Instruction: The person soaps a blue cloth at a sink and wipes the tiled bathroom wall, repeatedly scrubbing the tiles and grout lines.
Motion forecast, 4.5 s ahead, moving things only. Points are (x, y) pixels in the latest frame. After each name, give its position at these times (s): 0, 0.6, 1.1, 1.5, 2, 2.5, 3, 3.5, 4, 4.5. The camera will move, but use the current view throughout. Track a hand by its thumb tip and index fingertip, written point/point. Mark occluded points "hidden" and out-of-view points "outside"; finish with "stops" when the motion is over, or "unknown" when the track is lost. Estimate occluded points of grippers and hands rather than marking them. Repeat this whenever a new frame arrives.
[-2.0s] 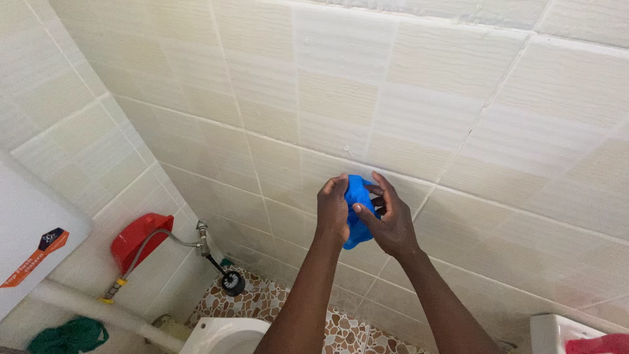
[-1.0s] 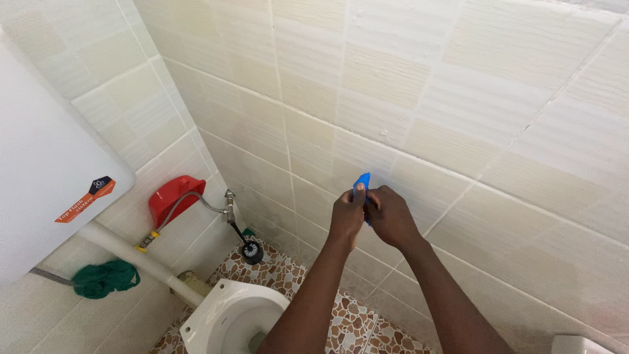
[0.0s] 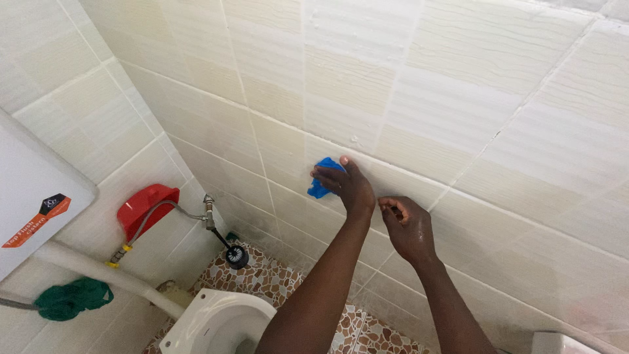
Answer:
blue cloth: (325, 177) (356, 139) (348, 164) (323, 180) (290, 177) (264, 131) (297, 137) (286, 160) (294, 166) (289, 158)
left hand: (344, 160)/(315, 170) (392, 151)/(364, 123) (351, 169)/(337, 150) (328, 176)/(309, 168) (303, 173)/(285, 163) (287, 132)/(268, 115) (320, 155)/(307, 130) (289, 159)/(280, 148) (298, 165)/(281, 159) (312, 153)/(281, 146)
right hand: (382, 208)/(381, 201) (392, 214)/(390, 206) (380, 216)/(378, 209) (365, 214)/(364, 208) (346, 207)/(347, 203) (331, 196)/(332, 191) (326, 163)/(338, 148) (306, 169)/(313, 170) (319, 175)/(325, 178) (339, 182)/(342, 179)

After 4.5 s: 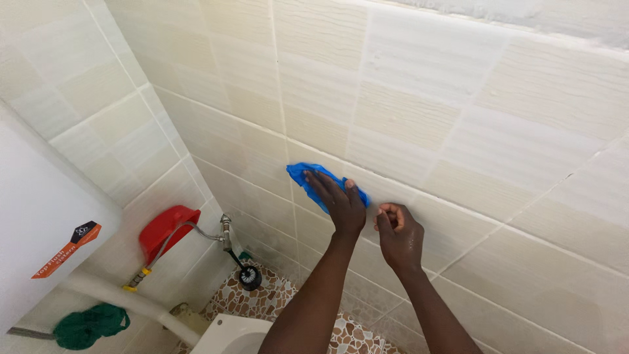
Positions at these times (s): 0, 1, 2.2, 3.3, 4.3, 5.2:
blue cloth: (324, 185) (318, 151) (275, 77) (401, 66) (588, 11) outside
left hand: (349, 180)/(315, 172) (345, 151)/(316, 133) (310, 79)/(270, 56) (452, 98)/(422, 42) outside outside
right hand: (380, 212)/(381, 208) (375, 187)/(376, 185) (348, 186)/(348, 185) (439, 179)/(414, 183) (603, 208)/(552, 202) outside

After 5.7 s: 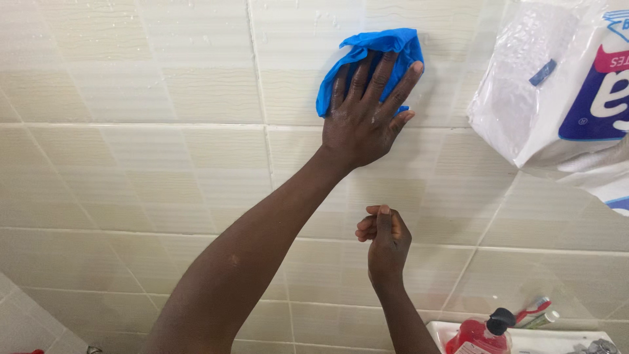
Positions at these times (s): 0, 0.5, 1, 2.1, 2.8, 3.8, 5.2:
blue cloth: (371, 65) (407, 98) (333, 146) (348, 285) outside outside outside
left hand: (413, 115)/(418, 70) (409, 136)/(435, 127) (363, 186)/(340, 177) (339, 259)/(350, 261) (393, 326)/(401, 338) (484, 338)/(491, 350) (539, 335)/(556, 351)
right hand: (386, 207)/(367, 213) (390, 213)/(371, 218) (374, 219)/(358, 223) (366, 291)/(360, 271) (397, 339)/(409, 328) outside (559, 340)/outside

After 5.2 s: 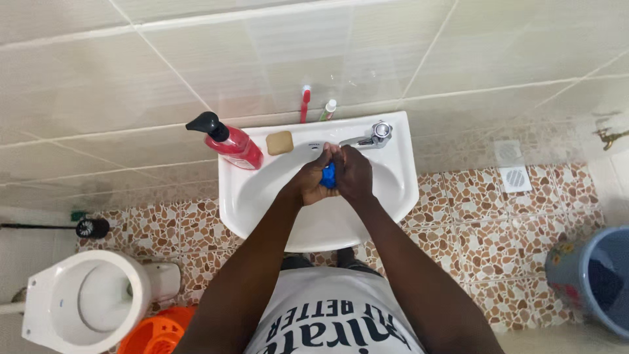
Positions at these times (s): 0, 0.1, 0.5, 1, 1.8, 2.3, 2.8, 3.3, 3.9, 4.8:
blue cloth: (328, 176) (335, 177) (335, 169) (340, 162) (349, 160) (344, 157) (347, 156) (349, 161) (349, 174) (344, 172)
chrome tap knob: (382, 130) (382, 130) (388, 130) (394, 123) (393, 123) (394, 124) (392, 124) (398, 117) (399, 128) (399, 128)
left hand: (324, 145)/(344, 157) (329, 149)/(346, 158) (329, 136)/(330, 159) (338, 140)/(344, 146) (340, 147)/(347, 151) (338, 144)/(344, 155) (346, 145)/(347, 152) (349, 151)/(352, 149) (343, 143)/(348, 150) (329, 166)/(332, 171)
right hand: (335, 148)/(340, 160) (338, 153)/(342, 160) (382, 126)/(387, 123) (385, 131)/(389, 117) (398, 139)/(383, 130) (395, 143)/(383, 129) (382, 131)/(396, 121) (388, 129)/(388, 115) (356, 156)/(344, 161) (343, 153)/(345, 160)

